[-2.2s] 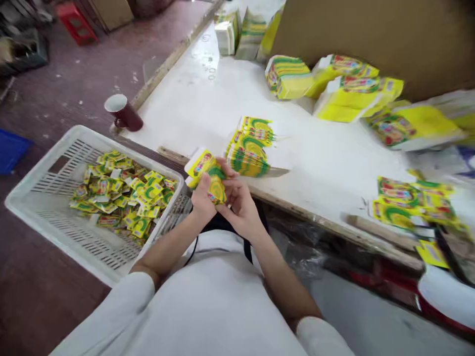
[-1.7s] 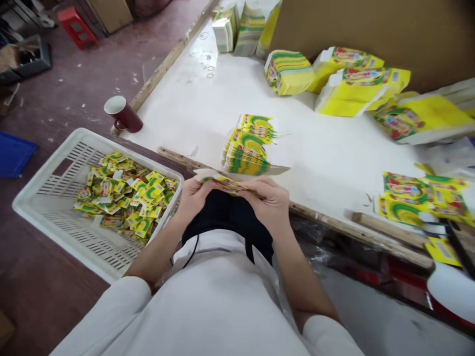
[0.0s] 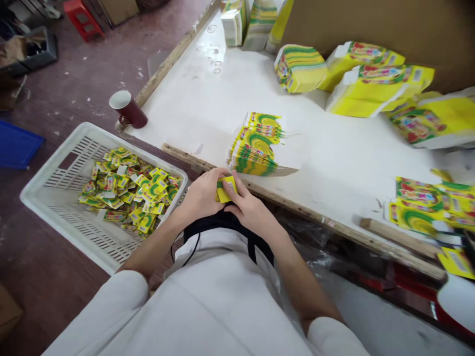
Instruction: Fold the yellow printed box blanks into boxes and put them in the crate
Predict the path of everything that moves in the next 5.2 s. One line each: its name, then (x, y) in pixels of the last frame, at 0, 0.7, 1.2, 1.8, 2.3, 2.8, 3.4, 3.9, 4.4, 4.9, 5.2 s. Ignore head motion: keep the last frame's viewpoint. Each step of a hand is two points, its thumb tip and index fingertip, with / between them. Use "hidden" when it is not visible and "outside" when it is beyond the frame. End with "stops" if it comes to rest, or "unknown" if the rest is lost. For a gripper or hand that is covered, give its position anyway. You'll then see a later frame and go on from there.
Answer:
yellow printed box blank: (226, 189) (166, 171) hidden hidden hidden hidden hidden hidden hidden hidden hidden
yellow printed box blank: hidden hidden (210, 175) (219, 182) (244, 188) (226, 195) (199, 181) hidden hidden hidden hidden
yellow printed box blank: hidden hidden hidden hidden hidden hidden hidden (232, 169) (216, 175) (230, 193) (247, 194)
left hand: (226, 200)/(228, 176) (178, 178)/(167, 159) (224, 175)/(229, 171) (218, 175)/(218, 177) (231, 207)/(236, 177) (231, 207)/(231, 179) (198, 192)/(198, 173) (235, 198)/(231, 175) unknown
right hand: (226, 203)/(220, 181) (256, 161)/(270, 137) (221, 201)/(226, 181) (232, 190)/(230, 192) (240, 190)/(266, 154) (223, 206)/(214, 187) (234, 189)/(239, 160) (245, 183)/(248, 175) (224, 197)/(229, 184) (243, 196)/(231, 194) (238, 191)/(236, 167)

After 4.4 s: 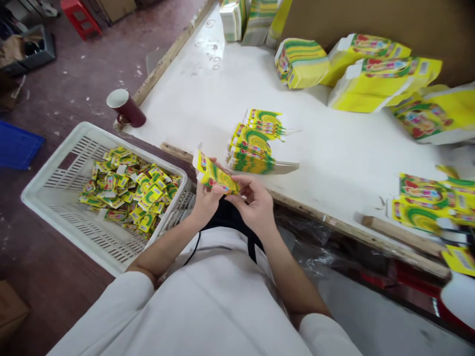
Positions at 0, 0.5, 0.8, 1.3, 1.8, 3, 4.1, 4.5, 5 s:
yellow printed box blank: (215, 174) (230, 192) (247, 194) (230, 190) (212, 188) hidden hidden hidden hidden
yellow printed box blank: hidden hidden hidden hidden hidden (212, 180) (229, 189) (232, 190) (162, 178)
right hand: (224, 197)/(229, 183) (243, 195)/(231, 193) (238, 191)/(236, 166) (235, 199)/(224, 190) (230, 193)/(231, 167) (226, 193)/(220, 195) (231, 198)/(219, 188) (229, 204)/(220, 197) (245, 166)/(264, 134)

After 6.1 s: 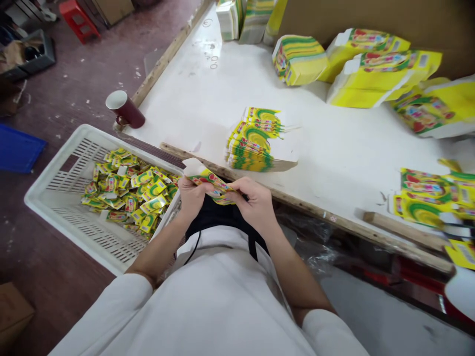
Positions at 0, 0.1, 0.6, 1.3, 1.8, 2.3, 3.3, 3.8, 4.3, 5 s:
yellow printed box blank: (209, 182) (210, 182) (243, 185) (227, 188) (226, 192) (175, 178) hidden hidden hidden hidden
yellow printed box blank: hidden hidden hidden hidden hidden hidden (215, 182) (243, 181) (242, 191) (223, 187)
left hand: (214, 182)/(207, 180) (205, 174)/(205, 178) (231, 205)/(233, 173) (225, 202)/(226, 173) (225, 205)/(231, 167) (186, 191)/(182, 167) (209, 181)/(215, 173) (230, 205)/(232, 170) (225, 205)/(238, 186) (221, 199)/(220, 179)
right hand: (226, 191)/(223, 191) (230, 189)/(224, 190) (239, 188)/(258, 154) (230, 201)/(226, 182) (230, 203)/(219, 196) (244, 167)/(255, 140) (239, 186)/(230, 183) (245, 187)/(244, 161) (227, 192)/(221, 168) (228, 197)/(226, 174)

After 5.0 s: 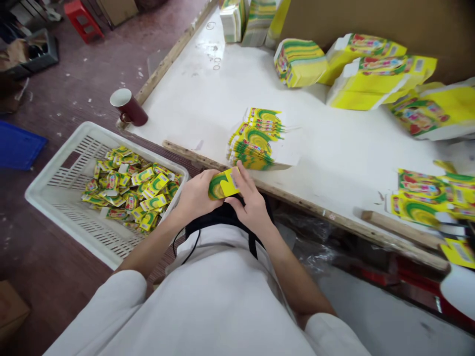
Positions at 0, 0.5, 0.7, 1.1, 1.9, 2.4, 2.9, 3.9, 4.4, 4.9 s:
yellow printed box blank: (224, 184) (227, 182) (196, 177) hidden hidden hidden hidden hidden hidden hidden
yellow printed box blank: hidden hidden hidden (242, 150) (222, 178) (246, 191) (228, 189) hidden hidden hidden
yellow printed box blank: hidden hidden hidden hidden hidden hidden hidden (236, 155) (220, 178) (235, 182)
left hand: (222, 196)/(221, 176) (219, 191)/(223, 172) (193, 191)/(190, 173) (223, 193)/(221, 166) (205, 176)/(219, 168) (238, 208)/(239, 175) (224, 197)/(225, 175) (228, 196)/(225, 171) (212, 176)/(215, 169) (230, 202)/(233, 170)
right hand: (229, 194)/(228, 171) (225, 190)/(230, 167) (235, 176)/(251, 145) (248, 170)/(257, 150) (244, 184)/(231, 180) (234, 184)/(228, 166) (229, 197)/(218, 185) (244, 175)/(251, 154) (231, 187)/(228, 182) (240, 188)/(256, 154)

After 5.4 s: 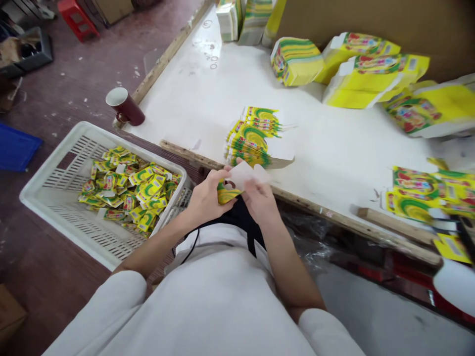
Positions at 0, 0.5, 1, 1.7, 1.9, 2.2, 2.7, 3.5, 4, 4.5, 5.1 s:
yellow printed box blank: (239, 183) (223, 182) (224, 186) hidden hidden hidden hidden hidden hidden hidden hidden
yellow printed box blank: hidden hidden hidden (251, 137) (211, 168) (205, 168) (230, 180) (224, 186) (226, 184) (172, 175) hidden
left hand: (232, 199)/(231, 174) (226, 197)/(232, 181) (221, 197)/(221, 176) (199, 192)/(192, 174) (220, 177)/(223, 163) (200, 160)/(212, 157) (221, 206)/(223, 164) (226, 198)/(228, 180) (222, 198)/(223, 172) (179, 187)/(170, 171) (211, 164)/(216, 155)
right hand: (243, 179)/(231, 160) (222, 193)/(224, 165) (230, 197)/(220, 189) (257, 157)/(263, 138) (229, 185)/(230, 163) (213, 194)/(215, 174) (236, 186)/(225, 182) (225, 191)/(217, 172) (229, 195)/(221, 185) (243, 167)/(249, 141) (215, 200)/(221, 176)

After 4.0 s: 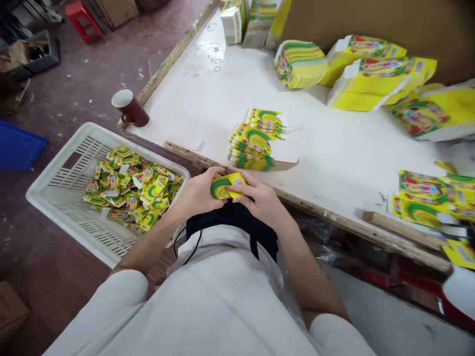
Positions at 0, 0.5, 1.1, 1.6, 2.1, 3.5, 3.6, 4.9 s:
yellow printed box blank: (228, 186) (175, 177) hidden hidden hidden hidden hidden hidden
yellow printed box blank: hidden hidden (209, 170) (219, 183) (234, 193) (229, 192) (231, 193) hidden
left hand: (224, 199)/(226, 174) (181, 188)/(172, 173) (214, 166)/(219, 157) (208, 178)/(220, 181) (231, 227)/(229, 191) (229, 204)/(230, 172) (228, 205)/(234, 173) (203, 153)/(213, 157)
right hand: (232, 197)/(223, 187) (245, 169)/(251, 143) (218, 202)/(224, 178) (241, 187)/(233, 184) (235, 198)/(225, 200) (234, 203)/(225, 197) (233, 204)/(226, 199) (211, 198)/(219, 174)

